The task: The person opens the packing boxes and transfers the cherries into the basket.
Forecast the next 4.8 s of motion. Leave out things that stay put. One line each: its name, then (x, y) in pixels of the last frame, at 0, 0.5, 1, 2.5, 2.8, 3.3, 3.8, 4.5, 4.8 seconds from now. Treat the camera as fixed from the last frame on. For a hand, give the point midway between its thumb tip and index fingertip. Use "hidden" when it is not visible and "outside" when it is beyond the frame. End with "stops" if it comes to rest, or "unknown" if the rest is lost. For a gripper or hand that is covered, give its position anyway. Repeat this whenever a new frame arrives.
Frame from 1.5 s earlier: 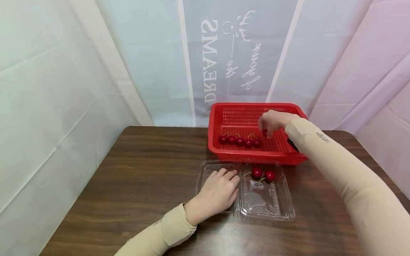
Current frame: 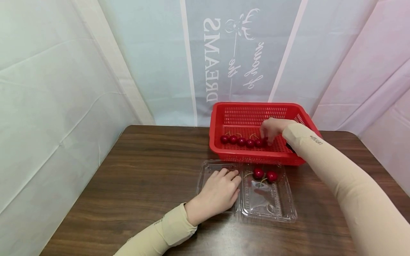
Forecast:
right hand: (270, 142) (269, 143) (270, 141) (270, 132) (272, 138) (274, 146) (276, 156) (277, 172) (275, 178)

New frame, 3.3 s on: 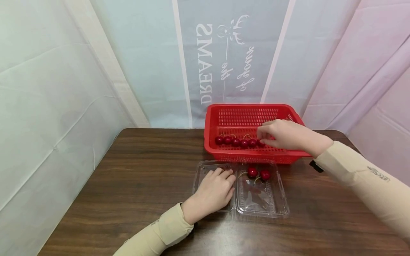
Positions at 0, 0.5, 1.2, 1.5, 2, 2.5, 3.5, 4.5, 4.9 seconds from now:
dark red cherry: (265, 175) (265, 175) (265, 175) (265, 175) (264, 175) (265, 175) (263, 177) (260, 184) (259, 185)
right hand: (265, 145) (268, 154) (270, 169) (268, 176) (268, 176) (268, 174) (265, 182) (264, 188) (264, 190)

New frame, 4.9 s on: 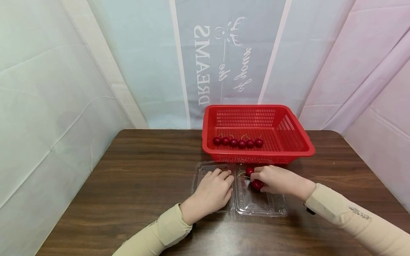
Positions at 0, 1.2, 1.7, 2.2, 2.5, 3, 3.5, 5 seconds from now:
dark red cherry: (257, 185) (262, 182) (265, 177) (270, 169) (272, 163) (274, 153) (275, 143) (272, 134)
right hand: (261, 190) (266, 188) (268, 183) (272, 175) (275, 169) (278, 157) (279, 147) (276, 138)

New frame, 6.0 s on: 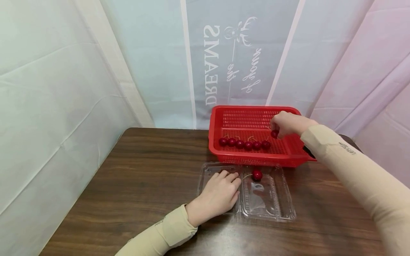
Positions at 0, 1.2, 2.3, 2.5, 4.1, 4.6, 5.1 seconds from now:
dark red cherry: (275, 134) (272, 136) (274, 140) (274, 141) (273, 144) stops
right hand: (280, 136) (276, 136) (279, 140) (279, 140) (278, 144) (278, 144) (276, 137)

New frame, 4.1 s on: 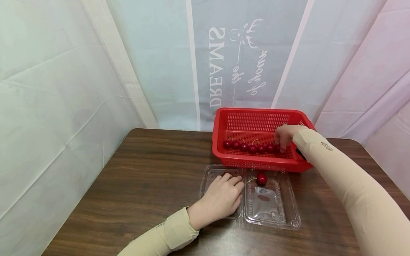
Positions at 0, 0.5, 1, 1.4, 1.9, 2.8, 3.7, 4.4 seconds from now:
right hand: (284, 148) (283, 148) (281, 141) (281, 138) (279, 140) (279, 152) (278, 167) (277, 179)

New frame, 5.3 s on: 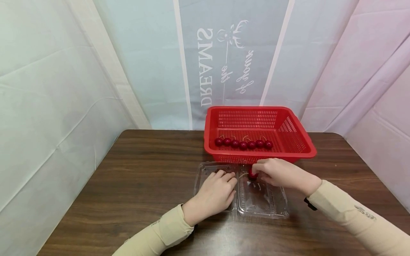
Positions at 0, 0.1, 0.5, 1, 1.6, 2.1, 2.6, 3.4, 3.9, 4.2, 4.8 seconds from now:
dark red cherry: (252, 174) (253, 174) (253, 174) (254, 177) (256, 179) (256, 181) (257, 182) (258, 181) (261, 178) (263, 176) (269, 169)
right hand: (262, 179) (262, 179) (258, 177) (258, 179) (260, 184) (260, 186) (261, 188) (263, 187) (265, 184) (267, 182) (272, 174)

